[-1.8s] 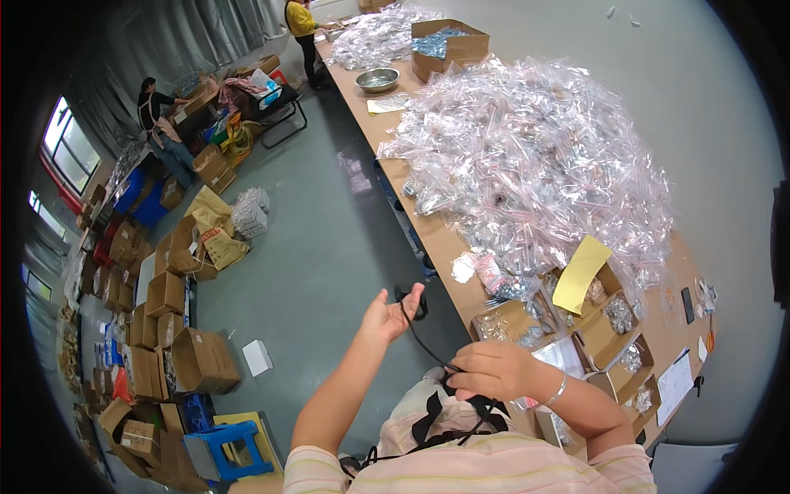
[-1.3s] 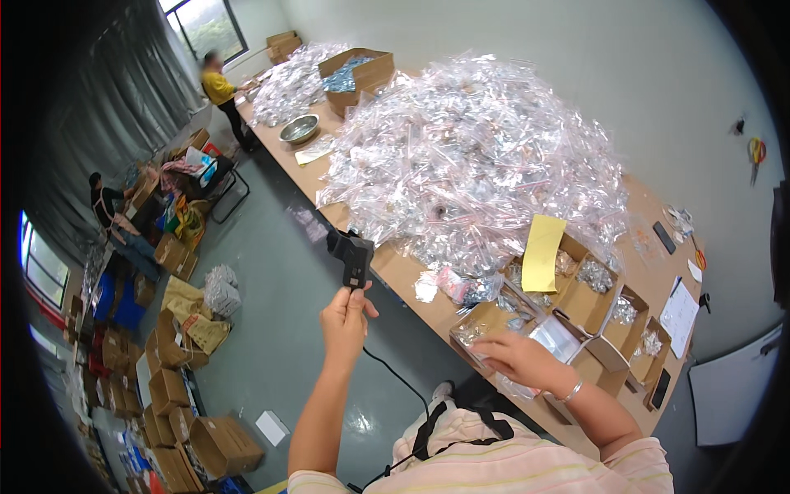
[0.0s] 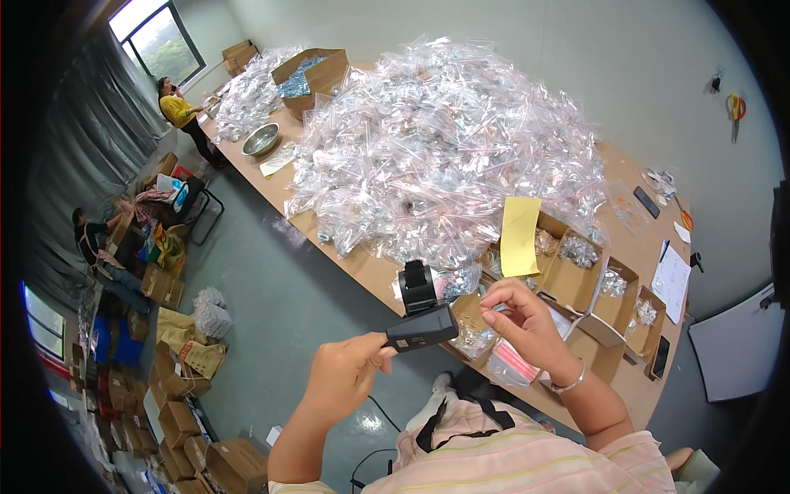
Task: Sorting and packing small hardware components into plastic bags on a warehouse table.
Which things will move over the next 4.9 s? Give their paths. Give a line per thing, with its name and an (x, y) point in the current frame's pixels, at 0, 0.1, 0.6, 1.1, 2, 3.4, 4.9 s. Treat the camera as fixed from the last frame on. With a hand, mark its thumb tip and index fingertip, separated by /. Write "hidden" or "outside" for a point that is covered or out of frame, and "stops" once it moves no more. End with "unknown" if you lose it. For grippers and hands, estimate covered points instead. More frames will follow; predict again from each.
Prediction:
black wrist camera with strap and cable: (421, 321) (429, 334) (416, 321) (448, 341) (449, 337) (459, 359) (442, 366)
left hand: (386, 346)/(384, 335) (398, 359)/(401, 364) (376, 348)/(386, 370) (422, 362)/(427, 381) (424, 352)/(417, 348) (410, 346)/(428, 331) (398, 218)/(314, 201)
right hand: (487, 319)/(484, 307) (491, 316)/(486, 304) (469, 348)/(452, 321) (455, 372)/(451, 339) (453, 355)/(452, 350) (457, 338)/(439, 333) (439, 380)/(429, 357)

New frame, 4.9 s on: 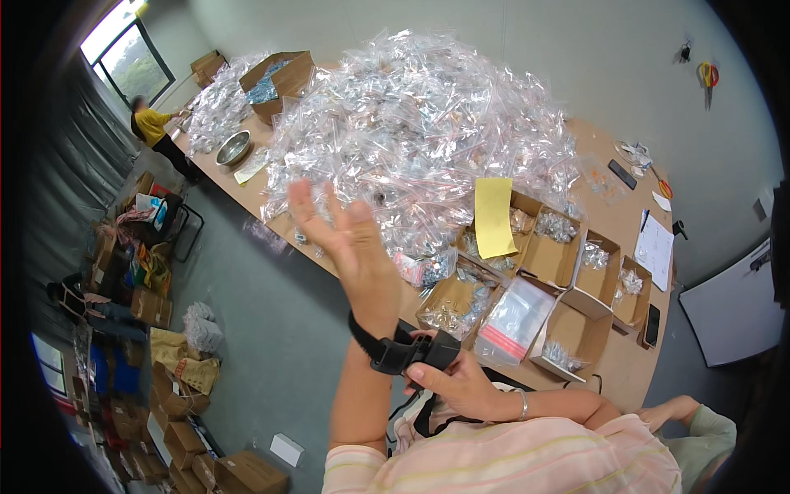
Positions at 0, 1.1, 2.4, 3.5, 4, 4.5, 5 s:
black wrist camera with strap and cable: (417, 352) (439, 371) (411, 377) (402, 424) (414, 423) (413, 415) (422, 421)
left hand: (351, 207)/(271, 200) (538, 292)/(566, 261) (497, 246)/(502, 234) (598, 444)/(623, 424) (592, 468)/(611, 456) (585, 437)/(602, 420) (577, 479)/(591, 472)
right hand: (414, 367)/(404, 344) (426, 395)/(416, 386) (416, 395)/(401, 391) (439, 379)/(428, 382) (431, 394)/(402, 381) (428, 385)/(397, 381) (456, 372)/(445, 375)

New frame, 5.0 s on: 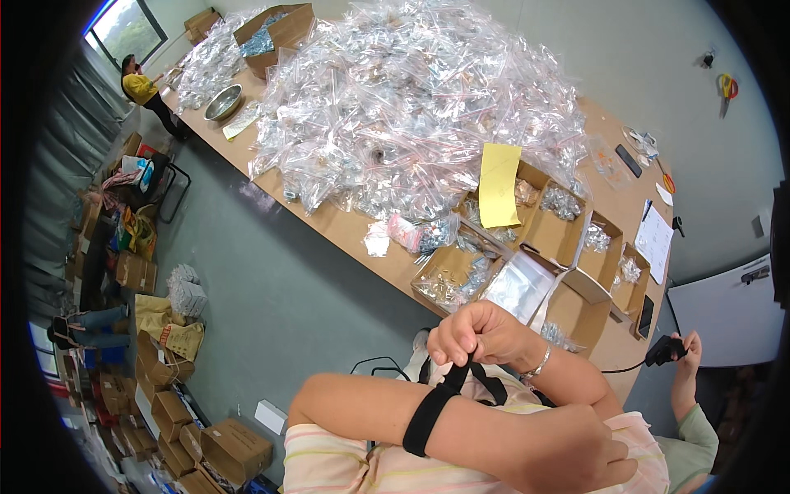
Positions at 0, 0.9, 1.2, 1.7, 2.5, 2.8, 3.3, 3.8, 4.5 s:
black wrist camera with strap and cable: (432, 411) (419, 314) (416, 293) (415, 288) (452, 392) (454, 373) (514, 379) (484, 340) (526, 371)
black wrist camera with strap and cable: (665, 351) (665, 351) (665, 351) (665, 351) (665, 351) (665, 351) (665, 351) (665, 351) (659, 396)
left hand: (586, 474)/(602, 467) (485, 165)/(483, 151) (466, 148)/(466, 129) (477, 154)/(476, 134) (529, 182)/(556, 172) (530, 175)/(550, 165) (596, 251)/(601, 243) (582, 307)/(591, 291) (601, 384)/(615, 374)
right hand: (472, 356)/(459, 358) (453, 317)/(447, 270) (415, 314)/(417, 279) (419, 295)/(422, 280) (422, 303)/(401, 295) (412, 312)/(404, 288) (433, 282)/(433, 253) (546, 359)/(546, 358) (607, 393)/(603, 384)

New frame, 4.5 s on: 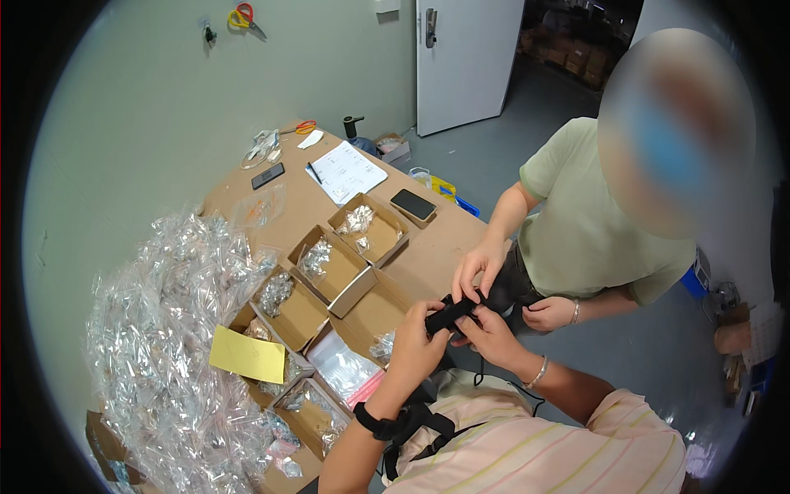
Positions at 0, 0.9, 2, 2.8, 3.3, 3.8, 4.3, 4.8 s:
black wrist camera with strap and cable: (395, 424) (368, 480) (383, 487) (374, 491) outside outside outside outside
black wrist camera with strap and cable: (451, 316) (333, 364) (339, 403) (318, 422) (295, 427) (297, 424) (302, 425) (315, 439)
left hand: (444, 328)/(439, 305) (349, 371)/(344, 365) (354, 394)/(335, 382) (343, 403)/(311, 385) (295, 423)/(296, 412) (307, 419)/(308, 419) (304, 402)/(309, 414) (300, 420)/(292, 395)
right hand: (459, 318)/(451, 314) (361, 365)/(345, 334) (313, 325)/(309, 323) (316, 371)/(310, 370) (343, 413)/(317, 398) (330, 417)/(311, 399) (350, 423)/(333, 429) (350, 424)/(303, 402)

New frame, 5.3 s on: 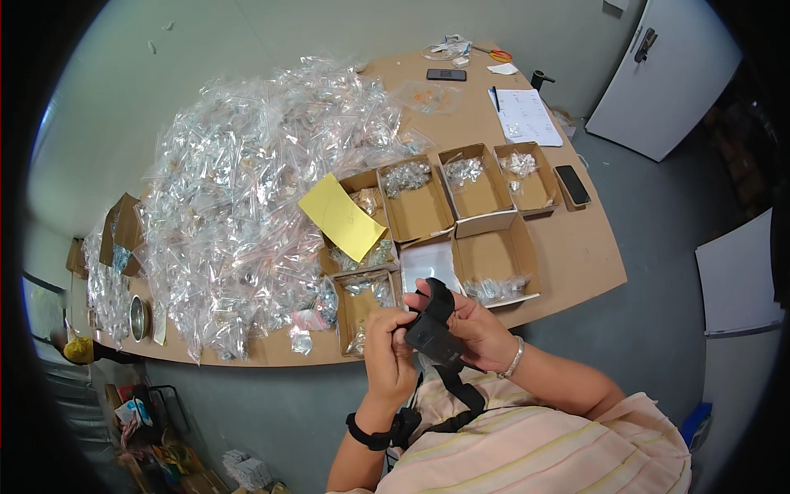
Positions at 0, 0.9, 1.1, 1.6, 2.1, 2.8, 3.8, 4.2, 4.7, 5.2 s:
black wrist camera with strap and cable: (390, 430) (397, 432) (403, 432) (405, 433) (397, 442) hidden hidden (403, 426) (352, 424) (342, 454)
black wrist camera with strap and cable: (432, 329) (465, 359) (473, 365) (495, 368) (511, 373) (518, 357) (506, 380) (483, 345) (486, 391) (487, 413)
left hand: (400, 326)/(407, 314) (445, 352)/(446, 337) (452, 350)/(456, 338) (468, 353)/(479, 340) (478, 368)/(494, 358) (482, 351)/(493, 343) (486, 361)/(499, 335) (471, 356)/(476, 331) (455, 383)/(461, 382) (451, 412)/(470, 406)
right hand: (444, 321)/(417, 284) (469, 313)/(425, 300) (492, 308)/(422, 284) (559, 332)/(494, 180) (428, 332)/(480, 150) (457, 241)/(434, 232) outside/(339, 480) (317, 268)/(334, 258) outside outside

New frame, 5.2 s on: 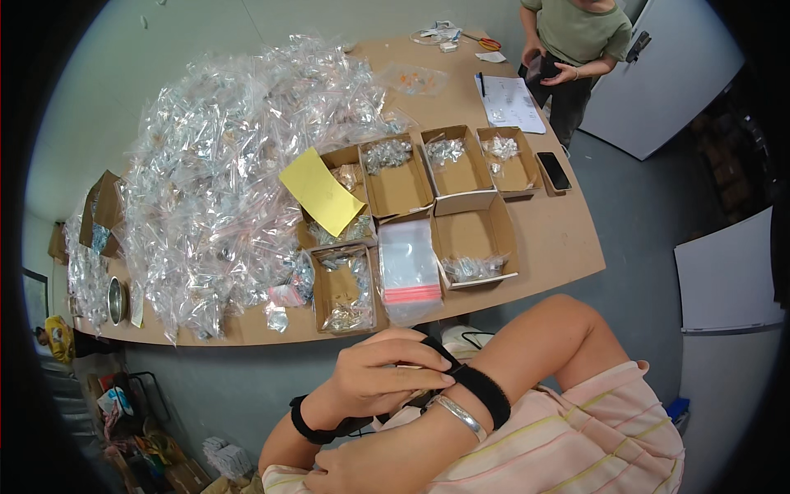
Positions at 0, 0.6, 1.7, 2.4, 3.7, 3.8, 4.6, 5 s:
black wrist camera with strap and cable: (318, 427) (313, 430) hidden (374, 403) hidden hidden hidden hidden
black wrist camera with strap and cable: (469, 383) (458, 383) (441, 385) (429, 272) (574, 234) (555, 246) (560, 328) (587, 296)
left hand: (431, 383)/(451, 375) (436, 369)/(436, 334) (395, 313)/(429, 314) (434, 278)/(429, 272) (316, 352)/(314, 347) (314, 360)/(316, 353) unknown
right hand: outside/(343, 492) outside/(345, 489) (301, 408)/(296, 401) (398, 153)/(395, 165) (560, 136)/(559, 136) (492, 188)/(494, 186) (513, 259)/(516, 255) (545, 235)/(546, 233)

